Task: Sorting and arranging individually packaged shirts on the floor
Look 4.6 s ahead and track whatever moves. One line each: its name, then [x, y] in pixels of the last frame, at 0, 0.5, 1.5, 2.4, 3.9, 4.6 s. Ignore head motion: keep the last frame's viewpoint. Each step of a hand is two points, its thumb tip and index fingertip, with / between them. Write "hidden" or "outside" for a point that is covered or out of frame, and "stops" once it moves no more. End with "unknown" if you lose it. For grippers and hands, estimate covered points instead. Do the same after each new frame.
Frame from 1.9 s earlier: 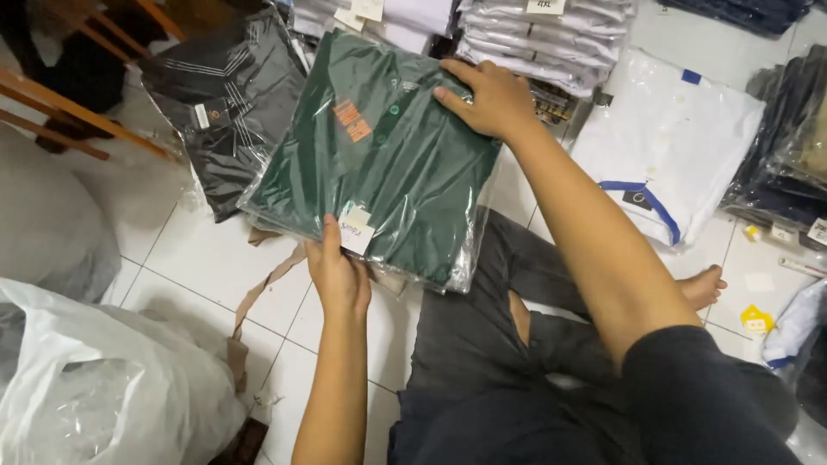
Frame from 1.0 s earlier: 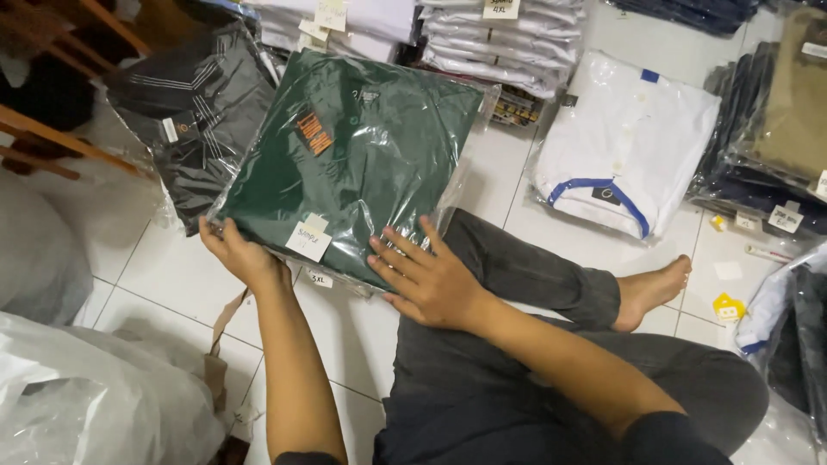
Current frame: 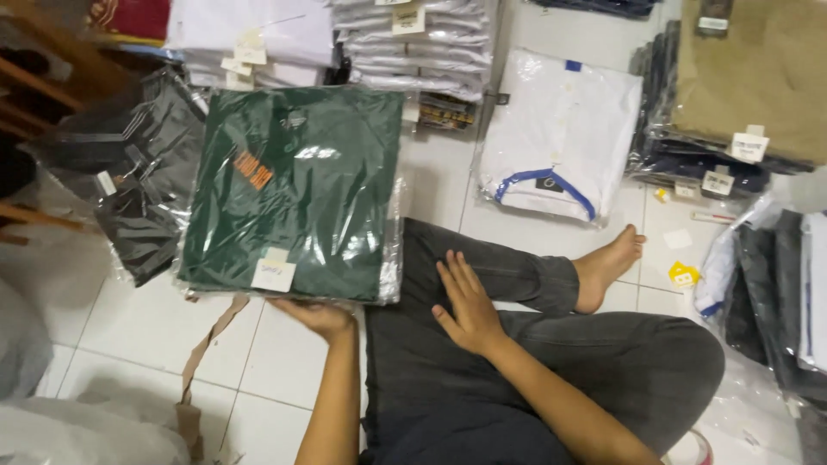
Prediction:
green shirt in plastic bag: [295, 191] [293, 179] [312, 169] stops
bagged white shirt with blue collar and orange tag: [815, 287] [815, 287] [815, 287] outside [695, 55] [666, 59]
left hand: [280, 296]/[258, 287] [177, 270]/[165, 255] [184, 324]/[171, 297] [546, 261]/[541, 253] [559, 123]/[537, 89] [552, 155]/[521, 137]
right hand: [433, 307]/[438, 263] [343, 313]/[356, 236] [500, 324]/[501, 300] [788, 312]/[807, 290] [630, 173]/[644, 146] [581, 195]/[579, 165]

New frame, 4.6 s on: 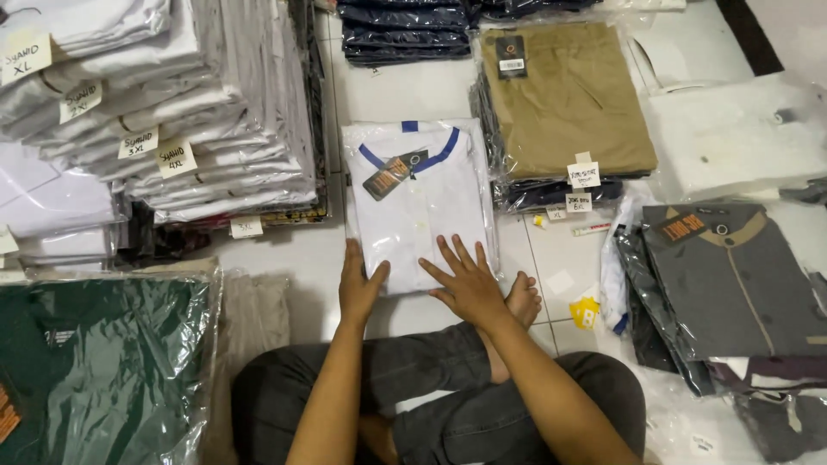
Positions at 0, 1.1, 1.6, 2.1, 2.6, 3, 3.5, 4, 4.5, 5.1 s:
bagged white shirt with blue collar and black patch: [616, 269] [616, 269] [616, 269] [616, 269] [616, 269] [616, 269] [616, 269] [616, 269] [616, 269] [638, 269]
bunch of bagged gray and dark shirts: [721, 284] [721, 284] [721, 284] [721, 284] [721, 284] [721, 284] [721, 284] [736, 294] [778, 317] [741, 322]
left hand: [388, 260]/[356, 241] [378, 220]/[350, 199] [374, 219]/[366, 210] [387, 223]/[391, 229] [385, 211]/[374, 185] [357, 234]/[330, 221] [378, 273]/[360, 259] [384, 275]/[366, 260] [384, 277]/[367, 262] [440, 317]/[418, 266]
right hand: [430, 292]/[419, 261] [438, 279]/[441, 244] [428, 282]/[434, 243] [424, 279]/[432, 242] [411, 301]/[418, 244] [410, 299]/[417, 245] [421, 299]/[427, 249] [615, 325]/[668, 288] [725, 339]/[745, 303] [604, 319]/[632, 300]

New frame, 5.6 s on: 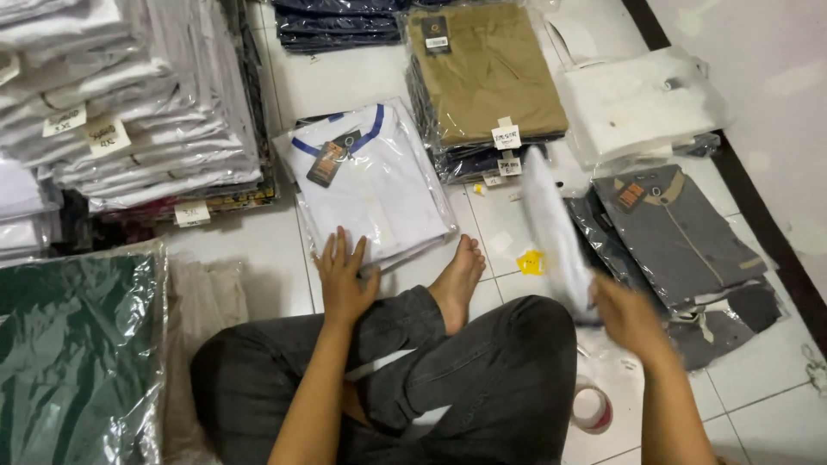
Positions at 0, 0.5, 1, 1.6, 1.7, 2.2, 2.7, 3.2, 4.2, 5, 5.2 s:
bagged white shirt with blue collar and black patch: [558, 239] [498, 350] [489, 340] [413, 281] [401, 242] [358, 181] stops
left hand: [377, 269]/[367, 238] [415, 291]/[406, 263] [408, 296]/[395, 256] [354, 316]/[342, 284] [348, 291]/[331, 259] [344, 262]/[304, 232] [347, 269]/[313, 236] stops
right hand: [599, 302]/[591, 282] [595, 410]/[570, 400] [552, 390]/[561, 406] [467, 230]/[488, 202] [455, 189]/[472, 162] [415, 277]/[414, 237] [418, 270]/[418, 240] [422, 268]/[417, 240] stops

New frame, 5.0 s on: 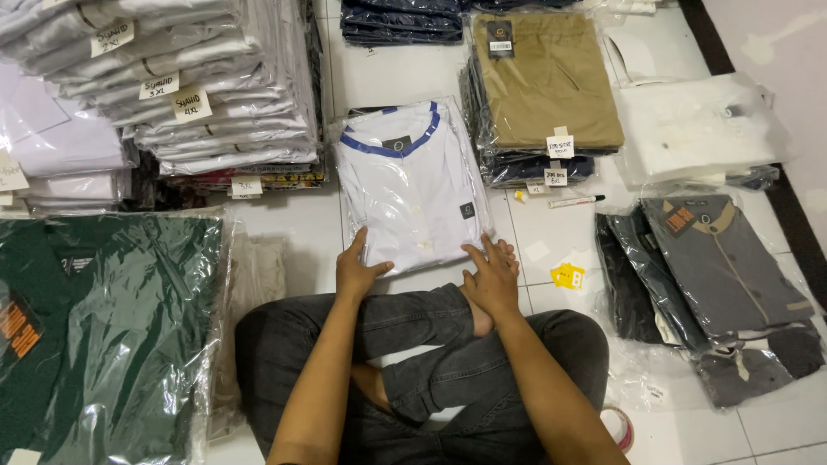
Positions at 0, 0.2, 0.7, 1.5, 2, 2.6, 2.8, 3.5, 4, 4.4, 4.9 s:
left hand: [393, 265]/[364, 230] [392, 265]/[364, 230] [393, 265]/[365, 230] [394, 266]/[364, 230] [392, 263]/[363, 228] [392, 263]/[363, 229] [390, 260]/[358, 226] [457, 247]/[449, 194] [461, 253]/[459, 200] [378, 233]/[361, 220] [381, 265]/[378, 247]
right hand: [467, 272]/[463, 246] [467, 272]/[463, 246] [467, 272]/[463, 246] [469, 271]/[497, 231] [465, 273]/[487, 248] [466, 271]/[485, 255] [466, 270]/[484, 255] [457, 271]/[477, 242] [462, 272]/[471, 245] [511, 240]/[510, 232] [436, 265]/[418, 228]

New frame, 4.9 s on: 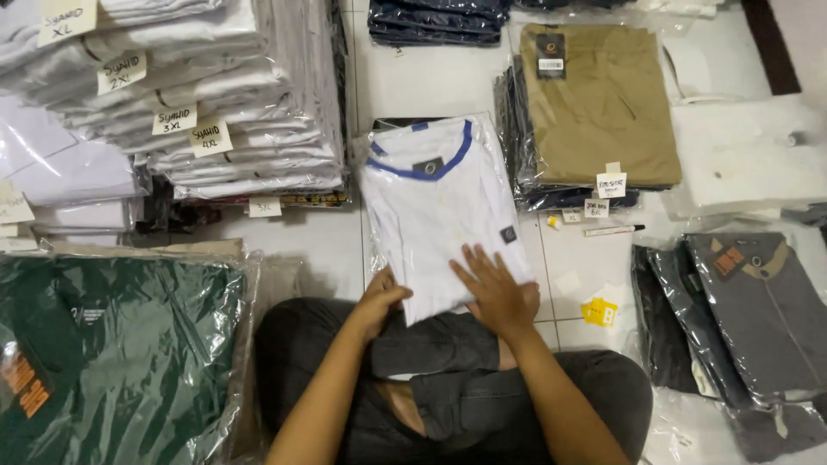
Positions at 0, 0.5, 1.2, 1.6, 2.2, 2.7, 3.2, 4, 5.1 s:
bagged white shirt with blue collar and black patch: [446, 220] [458, 328] [438, 357] [438, 368] [431, 391] [434, 387] [433, 382] [435, 390] [435, 392]
left hand: [407, 294]/[404, 272] [364, 291]/[411, 283] [371, 292]/[418, 285] [365, 296]/[404, 291] [365, 296]/[402, 291] [363, 305]/[399, 302] [382, 306]/[425, 308] [395, 304]/[465, 312] [399, 292]/[463, 291]
right hand: [464, 297]/[449, 261] [469, 407]/[444, 385] [445, 419]/[445, 391] [427, 344]/[446, 316] [442, 358]/[435, 361] [452, 349]/[452, 368] [464, 348]/[450, 335] [460, 358]/[457, 368] [458, 377]/[454, 377]

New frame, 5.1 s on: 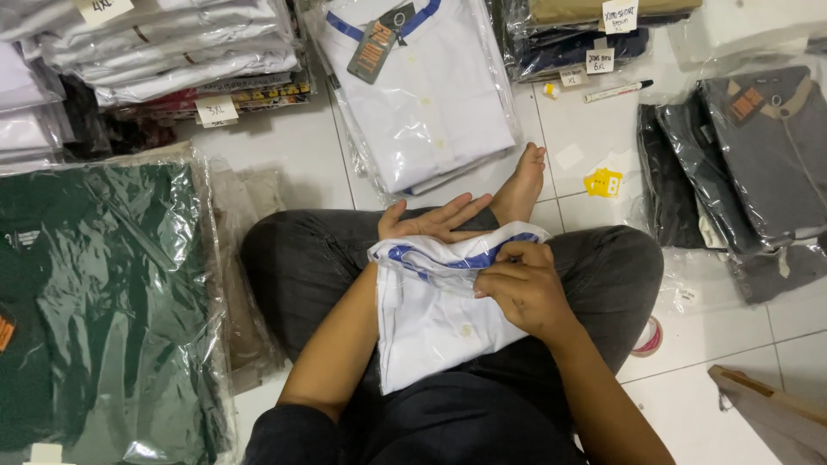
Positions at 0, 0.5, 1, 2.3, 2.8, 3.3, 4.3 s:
bagged white shirt with blue collar and black patch: [450, 305] [452, 276] [479, 257] [501, 256] [495, 252] [488, 258] [485, 273]
left hand: [399, 205]/[472, 194] [389, 189]/[445, 186] [358, 185]/[402, 184] [434, 213]/[441, 196] [429, 211]/[432, 188] [431, 219]/[443, 199] [404, 201]/[449, 197]
right hand: [476, 286]/[470, 287] [506, 253]/[549, 213] [552, 252]/[553, 234] [560, 277]/[587, 237] [549, 263]/[584, 230] [544, 245]/[557, 211] [478, 247]/[483, 202]

